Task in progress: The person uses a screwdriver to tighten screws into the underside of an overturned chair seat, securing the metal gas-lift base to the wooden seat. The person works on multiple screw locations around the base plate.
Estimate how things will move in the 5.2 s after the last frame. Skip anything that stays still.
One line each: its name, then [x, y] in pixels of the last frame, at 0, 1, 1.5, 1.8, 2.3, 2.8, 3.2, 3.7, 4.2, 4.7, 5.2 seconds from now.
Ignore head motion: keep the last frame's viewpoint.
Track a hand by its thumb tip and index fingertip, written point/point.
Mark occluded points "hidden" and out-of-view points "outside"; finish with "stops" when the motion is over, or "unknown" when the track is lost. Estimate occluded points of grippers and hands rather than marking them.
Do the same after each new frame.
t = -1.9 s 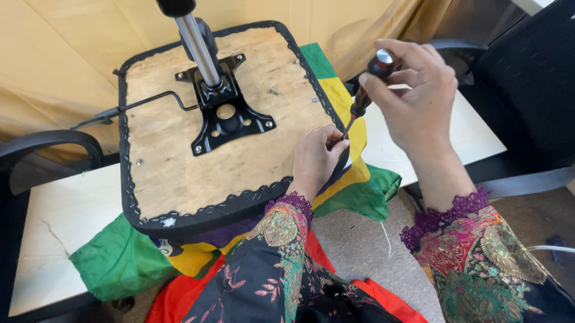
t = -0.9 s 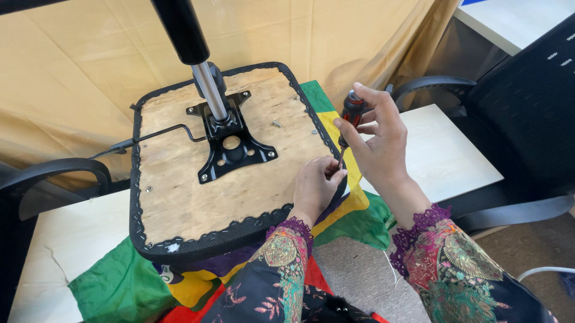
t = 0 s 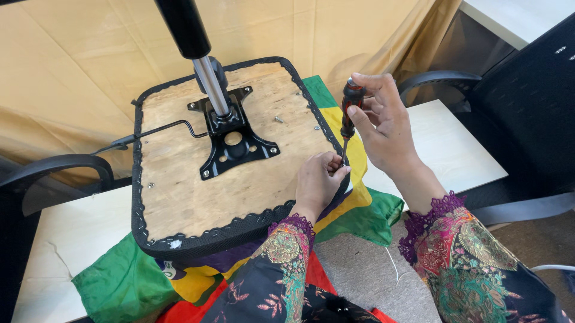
right hand: [348, 110]/[355, 81] [356, 113]/[363, 82] [346, 112]/[363, 89] [344, 111]/[353, 84] [345, 110]/[355, 76] [360, 100]/[355, 76] [347, 109]/[361, 86] [343, 110]/[361, 82] [333, 117]/[344, 82] [345, 105]/[359, 75] [355, 106]/[364, 78]

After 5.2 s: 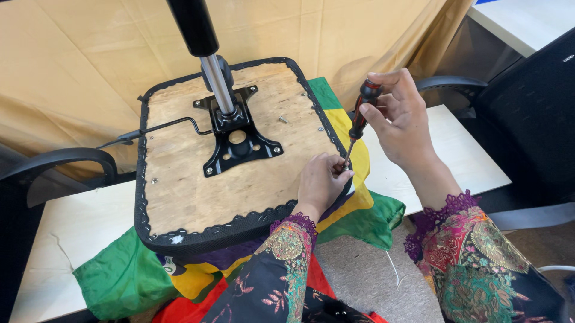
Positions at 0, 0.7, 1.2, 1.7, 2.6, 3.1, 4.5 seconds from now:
right hand: [361, 108]/[371, 80] [345, 112]/[357, 80] [348, 105]/[355, 77] [346, 111]/[352, 79] [349, 115]/[359, 83] [365, 120]/[378, 84] [361, 115]/[365, 86]

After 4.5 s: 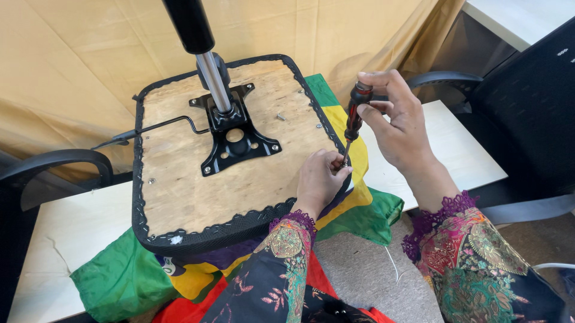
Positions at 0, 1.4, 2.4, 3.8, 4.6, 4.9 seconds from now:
right hand: [359, 110]/[363, 81] [346, 102]/[362, 83] [350, 108]/[353, 83] [345, 105]/[361, 81] [345, 111]/[362, 88] [350, 107]/[361, 85]

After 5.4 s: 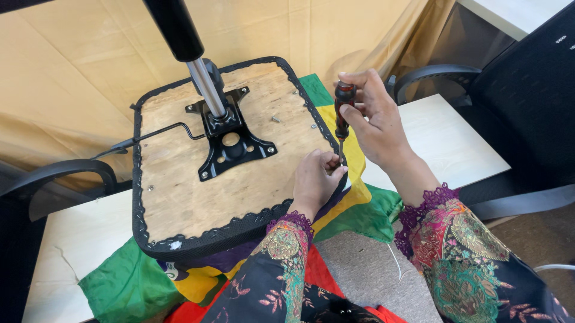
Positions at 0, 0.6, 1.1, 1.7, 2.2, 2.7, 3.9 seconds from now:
right hand: [342, 109]/[341, 79] [342, 106]/[344, 79] [339, 108]/[345, 81] [332, 110]/[338, 83] [328, 112]/[341, 84] [341, 102]/[340, 80] [352, 93]/[344, 84]

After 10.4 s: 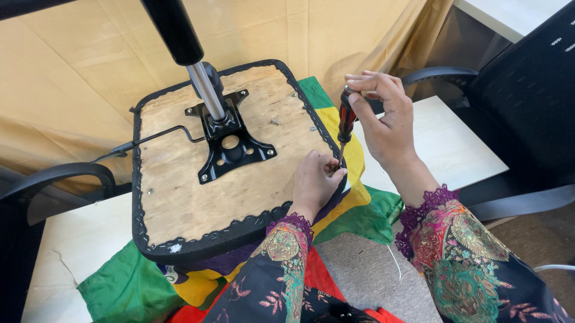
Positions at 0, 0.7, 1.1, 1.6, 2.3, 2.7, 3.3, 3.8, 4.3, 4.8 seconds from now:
right hand: [351, 99]/[352, 90] [350, 97]/[348, 92] [336, 110]/[352, 104] [339, 106]/[357, 99] [328, 111]/[352, 104] [341, 104]/[347, 97] [342, 106]/[344, 98] [340, 105]/[351, 98] [335, 109]/[356, 102] [344, 101]/[354, 95]

